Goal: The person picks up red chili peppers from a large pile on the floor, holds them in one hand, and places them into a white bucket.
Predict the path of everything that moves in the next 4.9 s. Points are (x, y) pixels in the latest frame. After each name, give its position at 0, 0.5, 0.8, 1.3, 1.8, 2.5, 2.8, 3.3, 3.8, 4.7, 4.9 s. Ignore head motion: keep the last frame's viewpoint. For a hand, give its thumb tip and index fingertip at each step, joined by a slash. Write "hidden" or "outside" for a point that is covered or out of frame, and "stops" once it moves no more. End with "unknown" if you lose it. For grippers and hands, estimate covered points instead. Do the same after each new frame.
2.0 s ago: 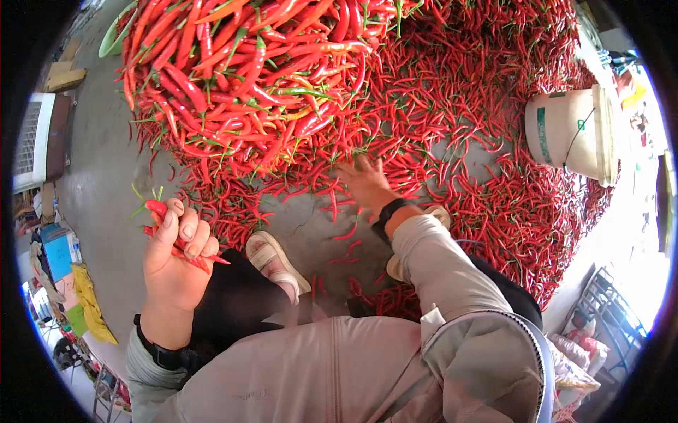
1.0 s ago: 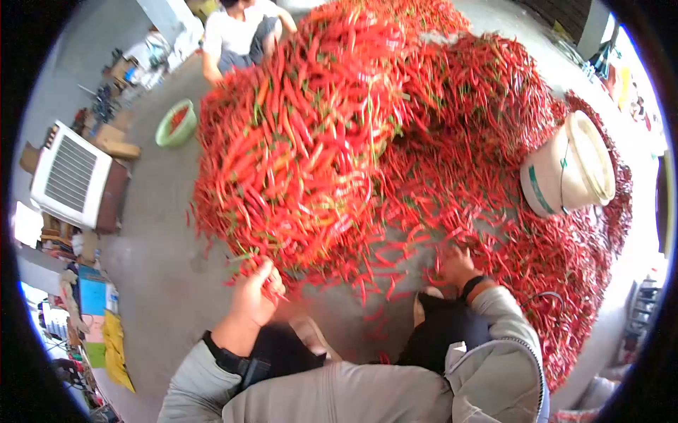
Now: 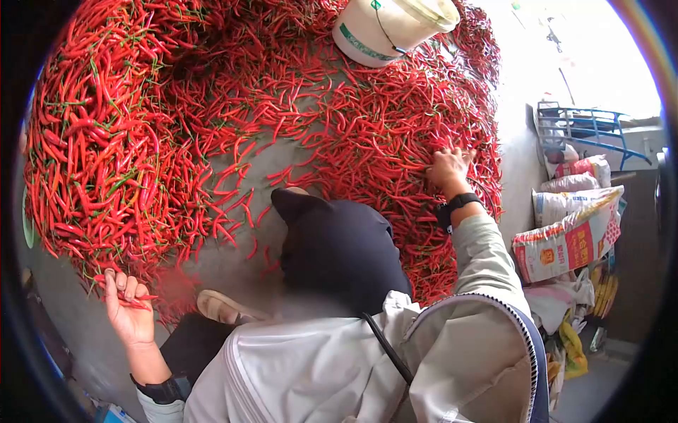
small bunch of red chili peppers: (125, 288) (135, 259) (138, 247) (159, 224) (157, 227) (140, 234) (144, 229) (157, 226) (155, 231) stops
left hand: (106, 276)/(110, 274) (127, 248)/(129, 244) (130, 234)/(133, 232) (151, 211)/(155, 209) (149, 213)/(151, 211) (134, 222)/(136, 220) (138, 215)/(141, 213) (151, 213)/(153, 211) (146, 218)/(149, 215) stops
right hand: (433, 170)/(439, 158) (258, 135)/(247, 124) (283, 125)/(276, 110) (417, 127)/(421, 118) (268, 159)/(251, 149) (316, 99)/(320, 81) (378, 106)/(381, 95) (334, 119)/(329, 106) (285, 155)/(274, 146) (406, 107)/(406, 107) (394, 101)/(396, 103)

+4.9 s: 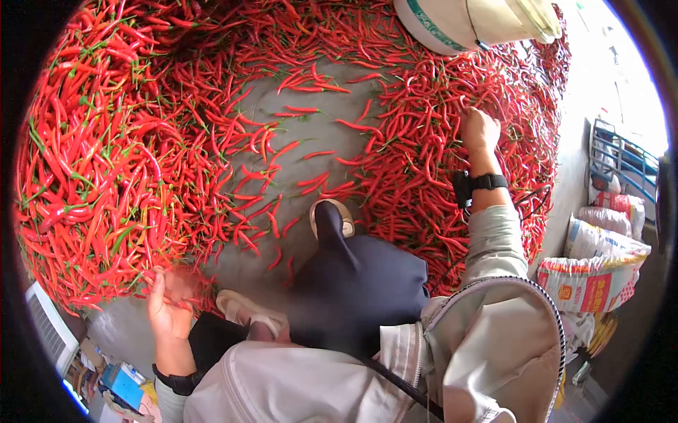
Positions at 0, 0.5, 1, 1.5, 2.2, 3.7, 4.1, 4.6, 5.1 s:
small bunch of red chili peppers: (169, 288) (170, 296) (158, 296) hidden (128, 313) (269, 294) (178, 343) (196, 366) (228, 327)
single red chili pepper: hidden (328, 140) (163, 288) hidden hidden hidden hidden hidden hidden
large heap of red chili peppers: (90, 185) (90, 185) (90, 185) (82, 164) (117, 133) (191, 135) stops
left hand: (155, 274)/(155, 268) (167, 282)/(166, 276) (183, 298)/(175, 273) unknown
right hand: (466, 116)/(468, 118) (341, 137)/(336, 134) (189, 298)/(175, 286) unknown

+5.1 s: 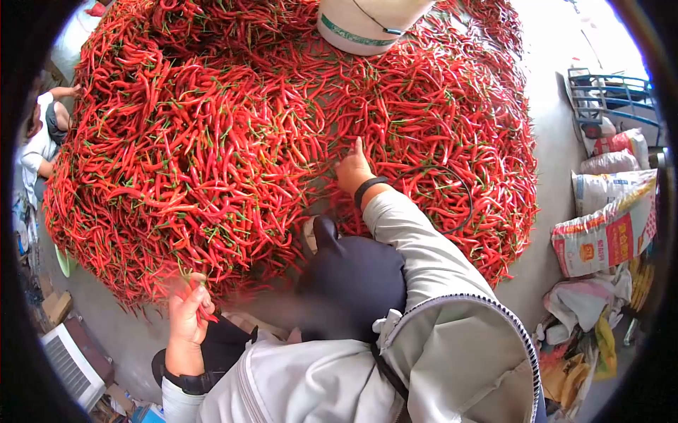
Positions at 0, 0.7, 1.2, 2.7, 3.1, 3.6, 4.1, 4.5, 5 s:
small bunch of red chili peppers: (195, 298) (161, 310) (161, 342) (150, 341) (175, 293) (172, 276) (155, 276) (148, 279) (158, 269)
left hand: (201, 287)/(200, 279) (155, 296)/(155, 289) (157, 329)/(156, 318) (144, 330)/(142, 314) (177, 282)/(177, 274) (169, 259)/(170, 251) (148, 257)/(149, 249) (140, 260)/(142, 250) (150, 248)/(153, 239)
right hand: (341, 174)/(342, 163) (393, 201)/(399, 197) (437, 234)/(440, 229) (418, 240)/(419, 237) (368, 140)/(368, 134) (399, 103)/(398, 93) (465, 94)/(467, 89) (505, 102)/(502, 84) (540, 110)/(544, 104)

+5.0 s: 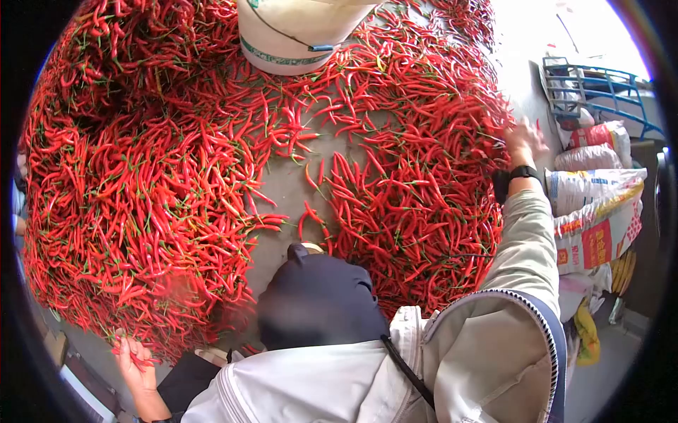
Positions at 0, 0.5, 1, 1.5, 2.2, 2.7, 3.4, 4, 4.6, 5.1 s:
small bunch of red chili peppers: (131, 354) (147, 331) (157, 290) (200, 227) (211, 223) (202, 226) (162, 258) (159, 266) (141, 273) (164, 254)
single red chili pepper: hidden hidden (342, 129) (248, 186) (233, 208) hidden hidden hidden hidden hidden
left hand: (120, 340)/(120, 328) (139, 313)/(138, 304) (165, 280)/(158, 262) (217, 214)/(212, 205) (221, 206)/(221, 202) (193, 204)/(205, 215) (153, 239)/(158, 249) (150, 250)/(153, 244) (130, 257)/(133, 258) (160, 242)/(161, 234)
right hand: (513, 130)/(519, 122) (367, 101)/(368, 98) (348, 138)/(348, 128) (259, 204)/(253, 194) (253, 205)/(246, 211) (284, 177)/(277, 170) (399, 135)/(401, 123) (360, 103)/(358, 92) (304, 88)/(304, 88) (229, 181)/(229, 178)

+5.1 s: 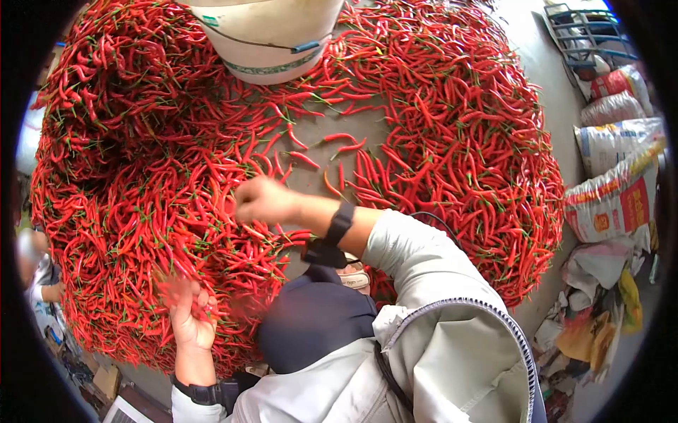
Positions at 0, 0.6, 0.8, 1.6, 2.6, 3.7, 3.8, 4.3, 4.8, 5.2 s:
small bunch of red chili peppers: (191, 300) (190, 310) (189, 321) (187, 352) (193, 376) (189, 391) (184, 389) (186, 390) (192, 393) (191, 397)
left hand: (184, 290)/(184, 281) (172, 298)/(176, 293) (169, 309)/(173, 305) (168, 341)/(173, 340) (170, 367)/(176, 363) (167, 384)/(172, 382) (163, 382)/(168, 380) (164, 383)/(168, 380) (168, 386)/(174, 382) (166, 391)/(171, 386)
right hand: (240, 215)/(240, 211) (304, 199)/(290, 186) (348, 185)/(342, 159) (535, 202)/(538, 185) (394, 219)/(397, 203) (510, 273)/(511, 250) (524, 274)/(526, 249) (546, 268)/(557, 250) (507, 299)/(508, 293) (464, 269)/(464, 252)

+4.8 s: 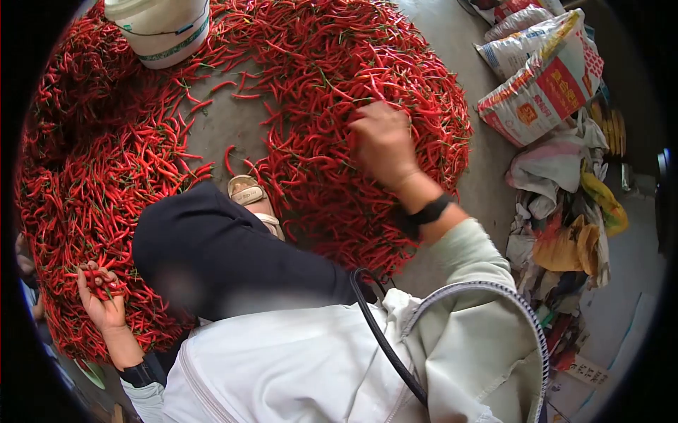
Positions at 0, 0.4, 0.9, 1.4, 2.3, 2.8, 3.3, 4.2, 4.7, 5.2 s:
small bunch of red chili peppers: (99, 283) (96, 285) (90, 289) (91, 292) (93, 289) (89, 263) (94, 258) (182, 210) (207, 185) (206, 176)
left hand: (80, 269)/(84, 264) (77, 272)/(81, 267) (71, 278)/(76, 271) (72, 282)/(77, 275) (72, 276)/(76, 268) (69, 245)/(74, 238) (72, 241)/(78, 237) (152, 178)/(182, 165) (182, 150)/(205, 144) (186, 145)/(205, 140)
right hand: (367, 137)/(358, 126) (341, 151)/(336, 135) (404, 131)/(398, 112) (453, 114)/(460, 91) (366, 172)/(365, 149) (405, 252)/(400, 237) (437, 245)/(438, 243) (442, 85)/(454, 73) (403, 165)/(396, 148) (394, 210)/(386, 208)

